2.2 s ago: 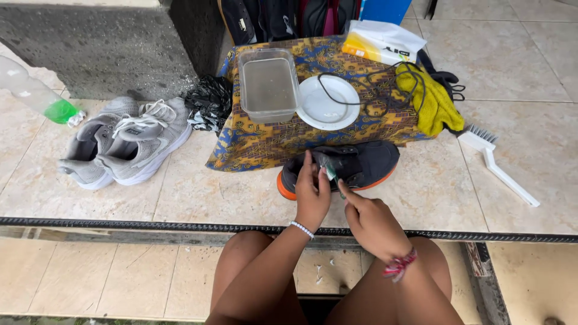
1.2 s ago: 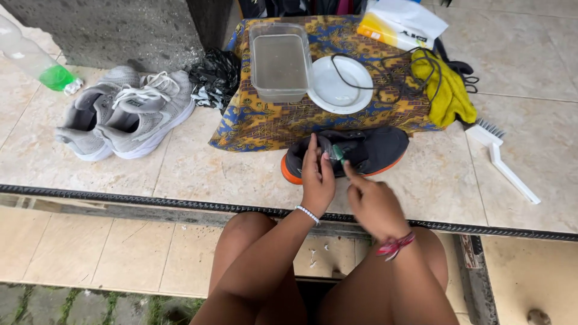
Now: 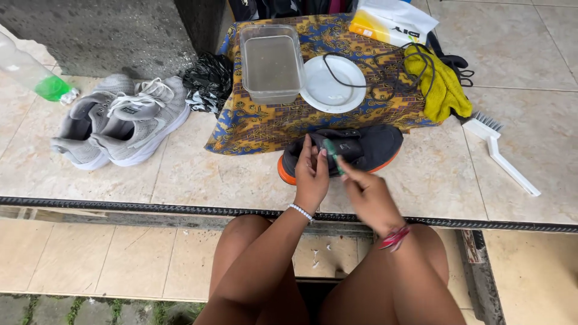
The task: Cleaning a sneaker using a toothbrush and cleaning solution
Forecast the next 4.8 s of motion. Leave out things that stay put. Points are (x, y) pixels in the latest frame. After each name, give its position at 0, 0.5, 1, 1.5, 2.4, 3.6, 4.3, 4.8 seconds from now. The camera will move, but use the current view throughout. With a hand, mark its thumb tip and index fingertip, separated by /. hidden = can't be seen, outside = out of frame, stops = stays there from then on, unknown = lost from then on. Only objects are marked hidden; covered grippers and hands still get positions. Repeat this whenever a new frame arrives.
black sneaker with orange sole: (343, 152) (343, 152) (341, 151) (346, 153) (370, 150) (378, 151) (382, 153) (383, 145)
green toothbrush: (335, 155) (343, 154) (344, 143) (366, 141) (327, 156) (335, 181) (352, 182) (343, 176)
left hand: (323, 153)/(307, 136) (331, 163)/(321, 136) (345, 171)/(347, 159) (324, 167)/(294, 126) (341, 177)/(318, 147) (345, 176)/(331, 146) (343, 169)/(344, 151) (348, 173)/(337, 146)
right hand: (348, 182)/(335, 160) (356, 172)/(344, 152) (352, 159)/(342, 147) (377, 159)/(370, 145) (339, 183)/(327, 161) (341, 189)/(327, 170) (363, 199)/(355, 198) (356, 196)/(339, 178)

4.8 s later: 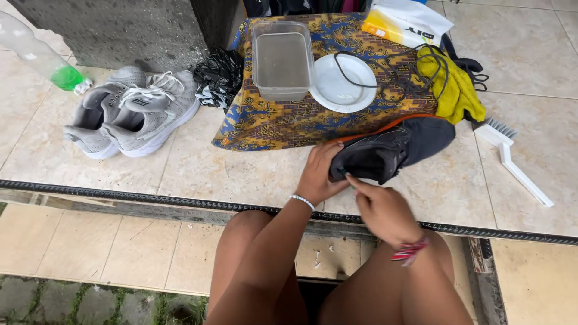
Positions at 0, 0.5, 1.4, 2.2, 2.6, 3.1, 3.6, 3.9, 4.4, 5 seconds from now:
green toothbrush: (349, 176) (352, 153) (359, 140) (335, 148) (376, 133) (341, 164) (368, 137) (369, 138) (339, 153) (374, 134)
left hand: (354, 174)/(344, 146) (352, 174)/(334, 139) (348, 174)/(330, 143) (349, 174)/(338, 142) stops
right hand: (361, 197)/(344, 178) (362, 180)/(350, 162) (362, 167)/(361, 140) (348, 179)/(343, 148) (377, 167)/(374, 135) (350, 192)/(338, 171) (374, 167)/(365, 139) (377, 171)/(368, 142) (349, 186)/(339, 155) (380, 167)/(372, 138)

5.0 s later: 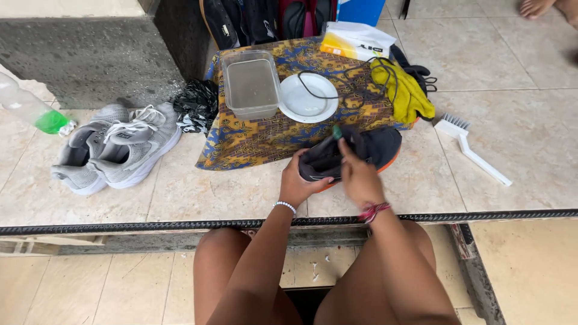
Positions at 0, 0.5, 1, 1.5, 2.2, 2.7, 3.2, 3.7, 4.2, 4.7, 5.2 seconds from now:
green toothbrush: (340, 137) (317, 158) (304, 171) (327, 153) (348, 138) (315, 166) (318, 151) (306, 165) (348, 137) (345, 140) (309, 156)
right hand: (349, 166)/(338, 141) (333, 181)/(316, 159) (322, 185)/(310, 172) (339, 175)/(326, 163) (353, 163)/(345, 142) (329, 187)/(316, 169) (327, 172)/(319, 155) (320, 190)/(304, 166) (354, 162)/(346, 141) (352, 163)/(343, 143) (320, 181)/(308, 159)

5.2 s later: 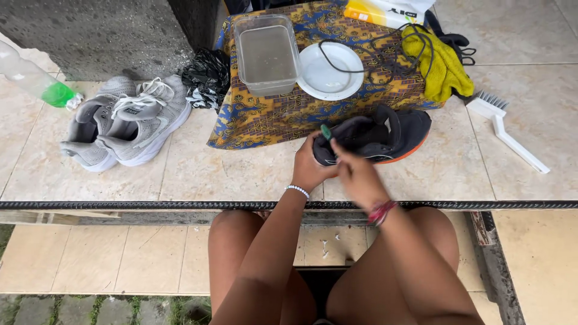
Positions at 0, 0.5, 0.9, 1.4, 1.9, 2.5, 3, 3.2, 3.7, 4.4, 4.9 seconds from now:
black sneaker with orange sole: (372, 137) (371, 137) (374, 136) (377, 136) (376, 138) (374, 133) (359, 142) (346, 144) (350, 146) (361, 140) (361, 141)
green toothbrush: (330, 138) (353, 126) (357, 139) (341, 171) (357, 166) (338, 171) (334, 135) (316, 96) (272, 72) (326, 165) (362, 142)
left hand: (345, 163)/(323, 135) (349, 170)/(326, 134) (348, 166)/(329, 131) (343, 163)/(337, 141) (336, 157)/(338, 142) (341, 164)/(330, 136) (334, 169)/(312, 135) (332, 167)/(312, 134) (331, 167)/(312, 132) (334, 169)/(316, 132) (337, 169)/(316, 131)
right hand: (340, 166)/(328, 141) (361, 150)/(352, 131) (365, 159)/(357, 136) (347, 182)/(333, 172) (367, 179)/(358, 176) (354, 188)/(339, 181) (356, 155)/(337, 131) (338, 115)/(330, 104) (293, 72)/(297, 85) (333, 178)/(334, 177) (370, 158)/(368, 141)

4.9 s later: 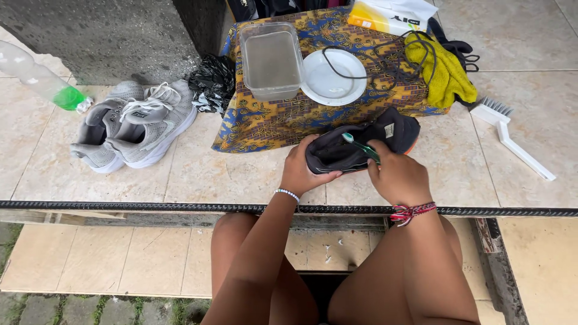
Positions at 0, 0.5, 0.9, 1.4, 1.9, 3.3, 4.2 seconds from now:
green toothbrush: (364, 148) (362, 143) (356, 151) (357, 142) (353, 141) (342, 174) (372, 149)
left hand: (339, 174)/(318, 136) (337, 182)/(326, 139) (337, 180)/(328, 136) (335, 184)/(326, 138) (334, 183)/(327, 139) (338, 178)/(326, 141) (325, 142)/(317, 139)
right hand: (371, 164)/(371, 147) (360, 171)/(362, 156) (353, 165)/(356, 145) (356, 165)/(357, 149) (347, 167)/(351, 152) (350, 192)/(341, 172) (377, 165)/(368, 152)

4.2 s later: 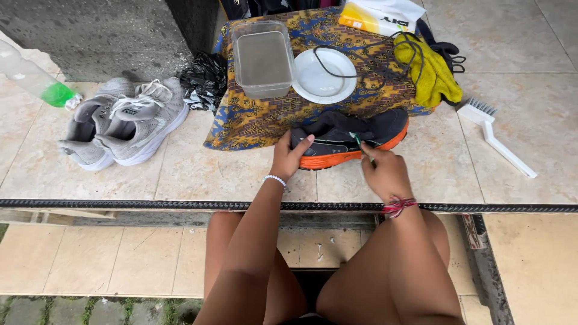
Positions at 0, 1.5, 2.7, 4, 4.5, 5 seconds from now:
green toothbrush: (361, 144) (356, 139) (352, 134) (334, 145) (361, 138) (390, 128)
left hand: (315, 138)/(308, 136) (316, 151)/(313, 149) (316, 136)/(312, 128) (327, 146)/(324, 138) (327, 160)/(321, 138) (316, 164)/(320, 137)
right hand: (366, 160)/(358, 148) (370, 155)/(362, 142) (357, 156)/(351, 136) (341, 170)/(331, 146) (368, 153)/(360, 140) (395, 145)/(391, 129)

